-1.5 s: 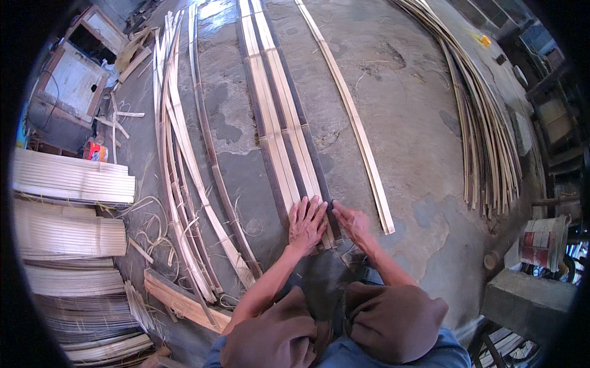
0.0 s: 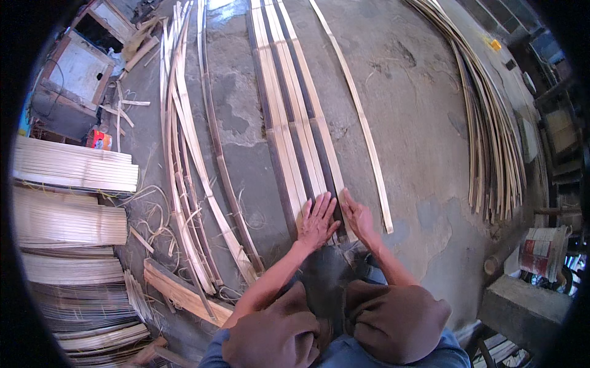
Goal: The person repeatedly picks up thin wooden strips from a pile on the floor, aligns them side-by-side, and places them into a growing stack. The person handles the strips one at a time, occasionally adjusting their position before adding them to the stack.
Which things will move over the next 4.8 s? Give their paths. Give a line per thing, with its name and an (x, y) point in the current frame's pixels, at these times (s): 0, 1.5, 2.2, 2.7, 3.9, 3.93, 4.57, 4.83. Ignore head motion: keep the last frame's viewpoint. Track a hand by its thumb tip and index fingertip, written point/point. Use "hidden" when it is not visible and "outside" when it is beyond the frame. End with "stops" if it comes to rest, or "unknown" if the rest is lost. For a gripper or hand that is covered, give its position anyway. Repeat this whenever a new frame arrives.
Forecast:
pale bamboo strip: (362, 118) (333, 104) (329, 114) (323, 114) stops
left hand: (339, 222)/(334, 198) (345, 225)/(347, 206) (344, 226)/(346, 206) (345, 225)/(344, 205) (203, 282)/(198, 278) (206, 280)/(199, 276) (236, 262)/(230, 263) (244, 241)/(229, 242)
right hand: (344, 205)/(346, 189) (361, 199)/(365, 184) (351, 199)/(354, 186) (354, 199)/(359, 184) (368, 209)/(364, 202) (368, 210)/(364, 202) (347, 223)/(343, 218) (347, 223)/(347, 219)

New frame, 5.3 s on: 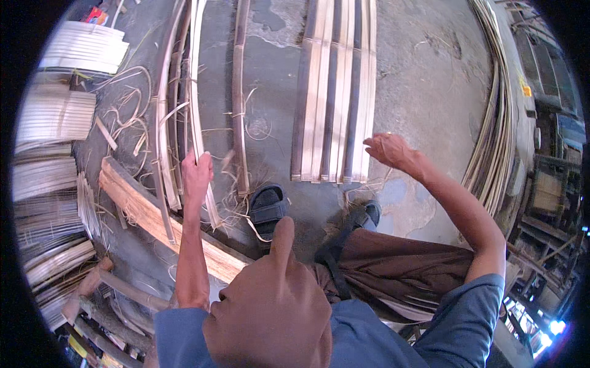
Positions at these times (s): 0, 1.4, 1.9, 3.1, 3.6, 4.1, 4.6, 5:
wide pale bamboo strip: (195, 87) (209, 116) stops
curved pale bamboo strip: (162, 101) (162, 101) (130, 102) (137, 97) (134, 102) (125, 96) outside outside
dark bamboo strip with pale underside: (184, 92) (184, 92) (184, 92) (184, 92) (184, 92) (184, 92) (184, 92) (154, 59)
left hand: (210, 153)/(212, 153) (176, 167)/(155, 159) (151, 167)/(140, 158) (174, 156)/(165, 152) (175, 159)/(169, 158) (164, 145)/(150, 141) (188, 152)/(183, 145) (169, 152)/(162, 147)

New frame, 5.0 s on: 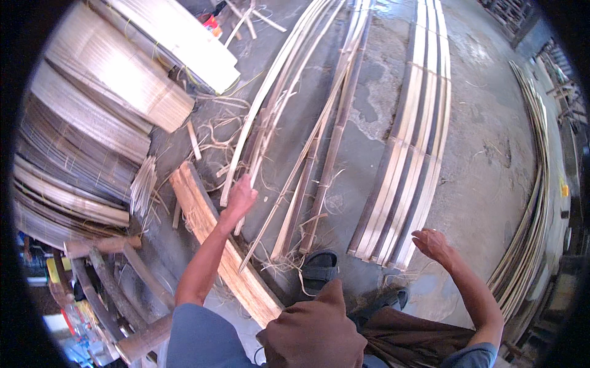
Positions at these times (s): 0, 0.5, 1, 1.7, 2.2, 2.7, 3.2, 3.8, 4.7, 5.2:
dark bamboo strip with pale underside: (278, 109) (312, 108) (365, 162) (379, 109) (362, 117) (403, 69) (463, 72) (463, 48) (489, 69) (445, 129)
left hand: (253, 188)/(248, 180) (280, 199)/(281, 196) (359, 209)/(355, 215) (365, 199)/(370, 205) (330, 207)/(334, 220) (331, 233)/(338, 242) (354, 220)/(350, 227) (316, 267)/(317, 273) (312, 260)/(316, 270) (308, 265)/(305, 277)
right hand: (415, 240)/(415, 236) (414, 232)/(418, 232) (391, 245)/(389, 242) (360, 239)/(353, 249) (372, 178)/(363, 184) (399, 109)/(386, 113) (469, 110)/(437, 103) (480, 47)/(454, 39) (488, 69)/(482, 70) (423, 155)/(428, 151)

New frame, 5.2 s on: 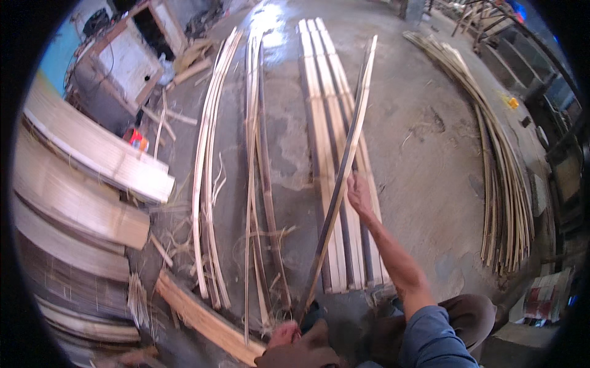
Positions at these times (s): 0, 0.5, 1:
dark bamboo strip with pale underside: (351, 147) (315, 178) (304, 162)
left hand: (293, 319)/(298, 329) (267, 269)/(278, 267) (195, 283)/(187, 267)
right hand: (348, 178)/(352, 172) (278, 222)/(292, 227) (261, 215)/(268, 207)

